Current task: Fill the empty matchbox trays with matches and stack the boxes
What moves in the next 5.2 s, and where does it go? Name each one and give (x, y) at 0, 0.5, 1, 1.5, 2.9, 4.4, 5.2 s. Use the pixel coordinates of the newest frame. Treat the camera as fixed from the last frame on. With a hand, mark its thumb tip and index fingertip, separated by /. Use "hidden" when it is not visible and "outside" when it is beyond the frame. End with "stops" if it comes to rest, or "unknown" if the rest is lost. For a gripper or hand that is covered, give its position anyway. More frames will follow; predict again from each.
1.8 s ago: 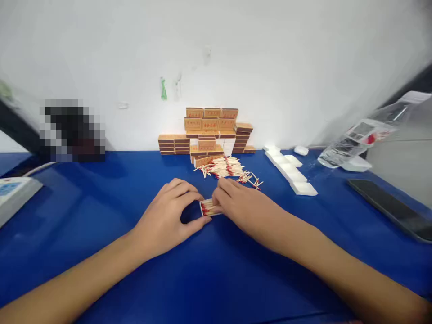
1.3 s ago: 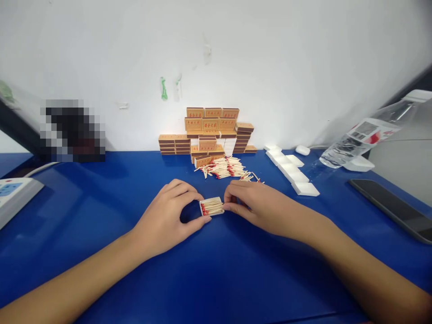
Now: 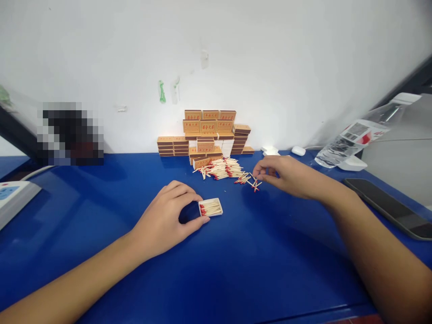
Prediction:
small bunch of red-tipped matches: (256, 185) (257, 187) (252, 187) (239, 190) (213, 208) hidden hidden
single wooden match: hidden hidden hidden hidden (258, 181) (254, 179) (211, 197)
right hand: (257, 175)/(256, 179) (259, 187)/(260, 187) (254, 186)/(256, 186) (244, 188)/(248, 194) (225, 207)/(227, 209) (251, 180)/(260, 185) (213, 193)/(215, 197)

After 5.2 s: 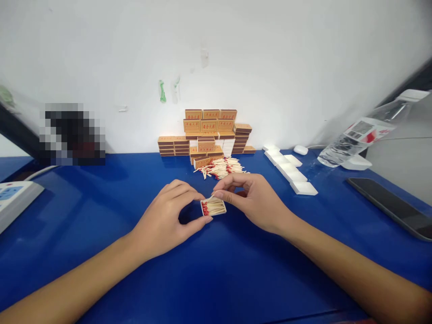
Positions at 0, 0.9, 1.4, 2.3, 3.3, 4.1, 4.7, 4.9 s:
few red-tipped matches: hidden (242, 181) (232, 192) (213, 208) (214, 210) hidden hidden hidden
few red-tipped matches: hidden hidden hidden (242, 175) (242, 175) (242, 180) (220, 202) (215, 208)
right hand: (214, 192)/(216, 196) (248, 181)/(247, 182) (235, 191)/(240, 197) (226, 202)/(228, 208) (220, 205)/(212, 208) (246, 178)/(247, 180) (232, 197)/(233, 203) (229, 201)/(227, 209)

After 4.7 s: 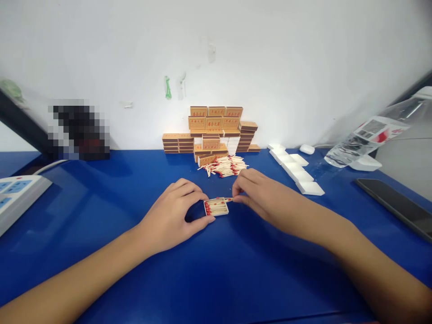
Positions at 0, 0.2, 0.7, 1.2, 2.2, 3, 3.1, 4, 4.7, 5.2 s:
few red-tipped matches: (224, 200) (219, 205) (218, 205) (218, 207) hidden hidden hidden hidden hidden hidden
few red-tipped matches: hidden hidden hidden hidden hidden hidden hidden hidden (245, 177) (216, 205)
right hand: (236, 195)/(238, 202) (233, 199)/(231, 207) (232, 203)/(231, 204) (226, 203)/(224, 206) (223, 207)/(223, 211) (221, 206)/(219, 210) (222, 207)/(217, 211) (234, 193)/(228, 197) (254, 174)/(256, 179) (224, 204)/(224, 208)

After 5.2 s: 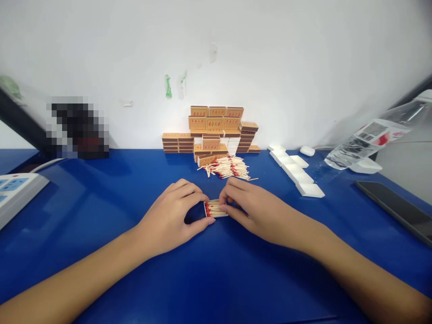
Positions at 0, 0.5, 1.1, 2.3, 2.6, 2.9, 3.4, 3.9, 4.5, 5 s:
right hand: (224, 205)/(224, 209) (223, 205)/(222, 210) (221, 214)/(213, 218) (223, 215)/(218, 220) (224, 211)/(215, 214) (224, 212)/(213, 214) (225, 213)/(220, 219) (232, 214)/(218, 218) (226, 216)/(217, 216) (230, 213)/(213, 208)

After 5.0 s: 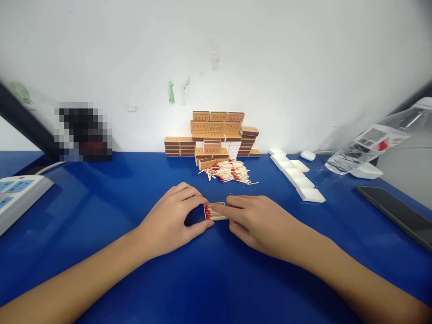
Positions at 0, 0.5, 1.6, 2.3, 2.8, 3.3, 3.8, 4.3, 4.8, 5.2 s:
white matchbox tray with matches: (215, 212) (215, 211) (209, 203) (210, 203) (210, 203) (223, 190) (229, 185) (229, 185) (228, 183) (224, 183)
orange matchbox sleeve: (250, 130) (250, 130) (247, 128) (233, 152) (213, 187) (203, 179) (205, 183) (208, 185) (208, 183) (212, 185)
left hand: (212, 221)/(211, 207) (213, 220)/(212, 207) (206, 212)/(204, 201) (207, 208)/(205, 181) (206, 202)/(207, 181) (199, 190)/(197, 172) (200, 192)/(200, 174) (201, 194)/(203, 176) (202, 194)/(202, 175) (204, 195)/(205, 177)
right hand: (232, 217)/(215, 212) (233, 219)/(212, 213) (252, 128)/(259, 137) unknown

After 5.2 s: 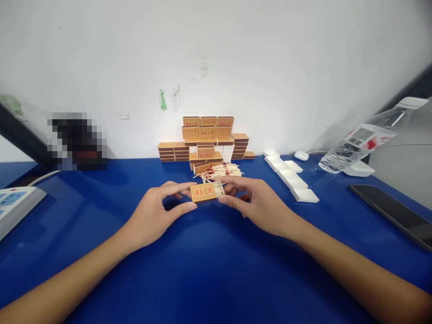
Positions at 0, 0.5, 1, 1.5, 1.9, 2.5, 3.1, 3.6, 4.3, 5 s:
orange matchbox sleeve: (203, 192) (178, 169) (180, 165) (182, 163) (182, 162) (185, 164) (184, 162) (180, 159) stops
empty white matchbox tray: (280, 166) (280, 166) (280, 166) (280, 166) (280, 166) (280, 166) (280, 166) (280, 166) (279, 167) (214, 213)
left hand: (197, 202)/(198, 182) (175, 177)/(174, 164) unknown
right hand: (219, 196)/(213, 179) (216, 195)/(211, 180) (224, 198)/(218, 198) (226, 197)/(223, 204) (227, 198)/(225, 205) (226, 199)/(223, 206) (226, 198)/(225, 205) (255, 130)/(253, 142) (270, 165)/(282, 160) (206, 216)/(217, 197)

